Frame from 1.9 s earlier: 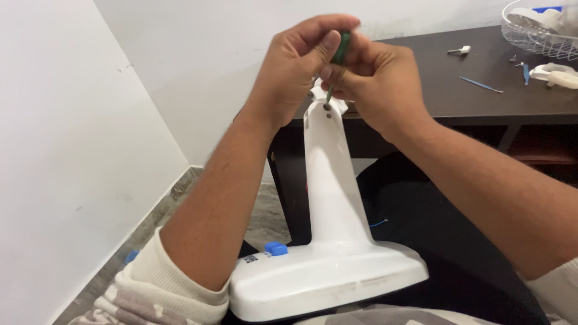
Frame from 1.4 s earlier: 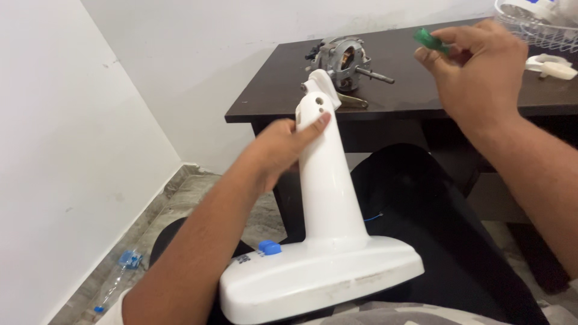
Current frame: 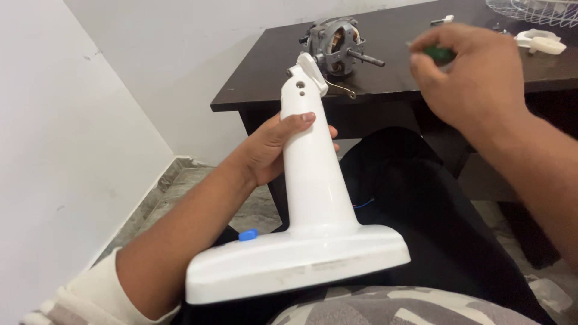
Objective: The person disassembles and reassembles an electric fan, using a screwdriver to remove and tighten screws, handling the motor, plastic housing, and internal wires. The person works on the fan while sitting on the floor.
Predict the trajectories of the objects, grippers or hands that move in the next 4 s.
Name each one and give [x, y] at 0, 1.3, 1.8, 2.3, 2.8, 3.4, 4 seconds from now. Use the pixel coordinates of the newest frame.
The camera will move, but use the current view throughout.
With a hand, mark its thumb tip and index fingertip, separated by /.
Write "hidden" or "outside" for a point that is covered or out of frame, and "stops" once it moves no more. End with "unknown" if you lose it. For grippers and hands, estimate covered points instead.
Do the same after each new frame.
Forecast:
white fan stand with base: [318, 208] [313, 196] [304, 204] [315, 189] [318, 197] [315, 205] [323, 199]
white wing knob screw: [444, 20] hidden [296, 88] [301, 69] [306, 75] [311, 83] [300, 73]
left hand: [313, 118]/[319, 110] [305, 115]/[325, 116] [296, 122]/[317, 116] [296, 120]/[294, 145] [308, 38]/[310, 39] [288, 65]/[306, 60] [286, 67]/[305, 66]
right hand: [421, 56]/[419, 49] [316, 62]/[316, 61] [301, 81]/[302, 87] [301, 72]/[303, 65] [312, 70]/[308, 77] [326, 75]/[316, 83] [313, 71]/[310, 84]

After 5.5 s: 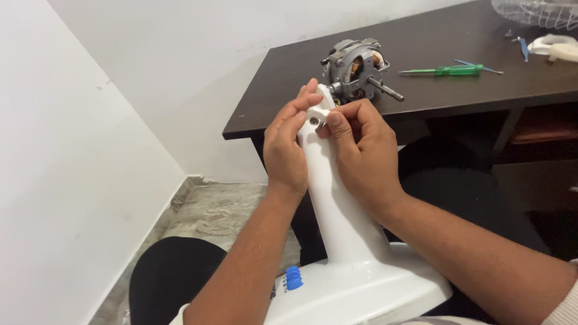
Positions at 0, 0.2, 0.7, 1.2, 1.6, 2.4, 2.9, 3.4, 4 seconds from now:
white wing knob screw: [319, 116] [317, 118] [327, 133] stops
left hand: [296, 116]/[321, 99] [299, 115]/[316, 96] [321, 142]/[309, 117] [310, 144]/[312, 120] [328, 156]/[311, 122] [326, 146]/[311, 123] [310, 144]/[310, 124] [312, 151]/[310, 128] [316, 157]/[310, 122]
right hand: [332, 114]/[331, 123] [324, 121]/[328, 128] [329, 131]/[334, 143] [348, 152]/[344, 139] [340, 153]/[337, 140] [348, 146]/[346, 107] [327, 164]/[350, 112] [324, 165]/[331, 153] [317, 166]/[339, 120]

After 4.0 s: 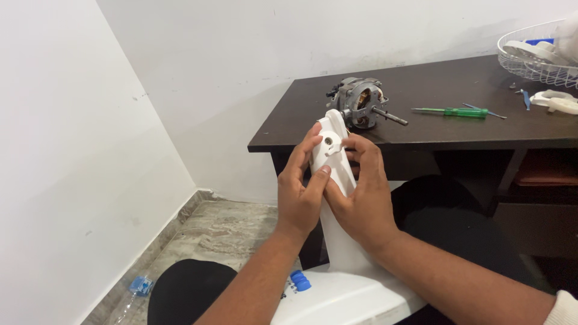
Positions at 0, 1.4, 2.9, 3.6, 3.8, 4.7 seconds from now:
left hand: [325, 169]/[322, 137] [328, 169]/[320, 131] [331, 169]/[322, 134] [329, 167]/[329, 140] [329, 166]/[325, 136] [319, 154]/[326, 138]
right hand: [324, 177]/[348, 138] [323, 180]/[348, 146] [321, 181]/[348, 143] [321, 181]/[344, 152] [322, 182]/[344, 135] [321, 186]/[351, 147]

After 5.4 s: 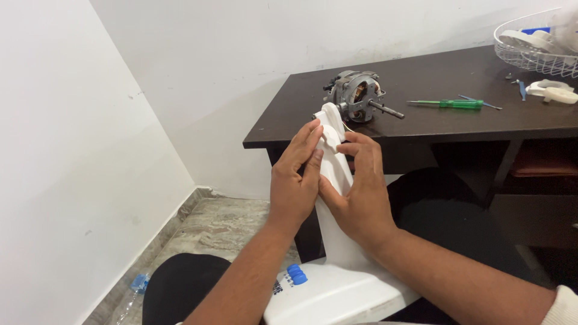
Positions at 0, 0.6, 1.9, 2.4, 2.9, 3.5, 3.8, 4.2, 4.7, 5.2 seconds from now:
left hand: [319, 151]/[321, 127] [336, 157]/[325, 128] [313, 138]/[317, 126] [333, 150]/[316, 123] [343, 148]/[315, 124] [328, 149]/[322, 128] [320, 155]/[330, 131] [308, 155]/[333, 141] [324, 151]/[333, 133] [311, 160]/[289, 133]
right hand: [318, 180]/[342, 149] [320, 180]/[340, 155] [317, 182]/[342, 143] [317, 184]/[337, 146] [313, 189]/[335, 175] [311, 193]/[321, 181] [308, 194]/[320, 179] [304, 196]/[318, 183] [310, 197]/[320, 182] [335, 176]/[355, 153]

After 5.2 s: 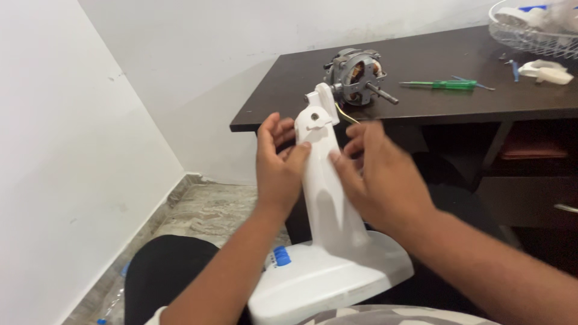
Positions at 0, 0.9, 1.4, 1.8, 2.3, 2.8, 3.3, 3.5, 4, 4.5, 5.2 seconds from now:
white fan stand with base: [334, 224] [339, 224] [340, 227] [340, 224] [339, 221] [346, 231] [354, 234] [364, 233] [374, 231] [378, 226] [369, 221]
metal fan motor with wires: [356, 76] [356, 76] [356, 76] [356, 76] [356, 76] [462, 44] [493, 26] [489, 25] [476, 5] outside outside
white wing knob screw: [318, 126] hidden hidden [317, 125] [361, 128] stops
left hand: [307, 143]/[284, 116] [343, 162]/[320, 139] [347, 159]/[320, 136] [350, 164]/[320, 140] [351, 119]/[311, 109] [395, 120]/[352, 85] [397, 156]/[383, 126] [405, 156]/[392, 124] [431, 153]/[412, 130] [430, 151]/[409, 145] [416, 134]/[406, 123]
right hand: [332, 160]/[353, 135] [311, 138]/[346, 131] [311, 116]/[343, 146] [322, 122]/[340, 154] [417, 141]/[430, 111] [451, 66]/outside [442, 60]/[455, 12] [440, 46]/outside [438, 22]/outside [433, 11]/outside outside

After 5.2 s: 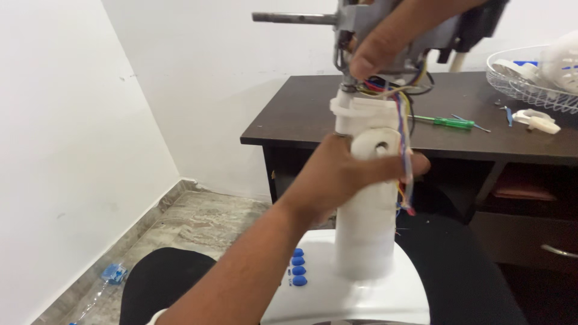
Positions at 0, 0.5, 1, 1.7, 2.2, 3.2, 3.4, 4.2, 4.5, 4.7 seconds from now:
metal fan motor with wires: [402, 29] [363, 31] [352, 41] [343, 40] [332, 41] [338, 42] [332, 43] [306, 38] [307, 40] [305, 43]
left hand: [415, 166]/[406, 155] [367, 69]/[365, 63] [345, 69]/[353, 62] [343, 73]/[344, 67] [332, 73]/[339, 78] [326, 74]/[356, 68] [317, 76]/[353, 83] [322, 71]/[355, 85] [319, 74]/[355, 70] [313, 76]/[353, 77]
right hand: [439, 41]/[458, 22] [437, 38]/[455, 27] [346, 106]/[393, 62] [405, 59]/[403, 58] [374, 103]/[371, 98] [366, 50]/[364, 48] [361, 56]/[362, 54] [289, 169]/[284, 181] [328, 162]/[319, 155] [359, 71]/[336, 75]

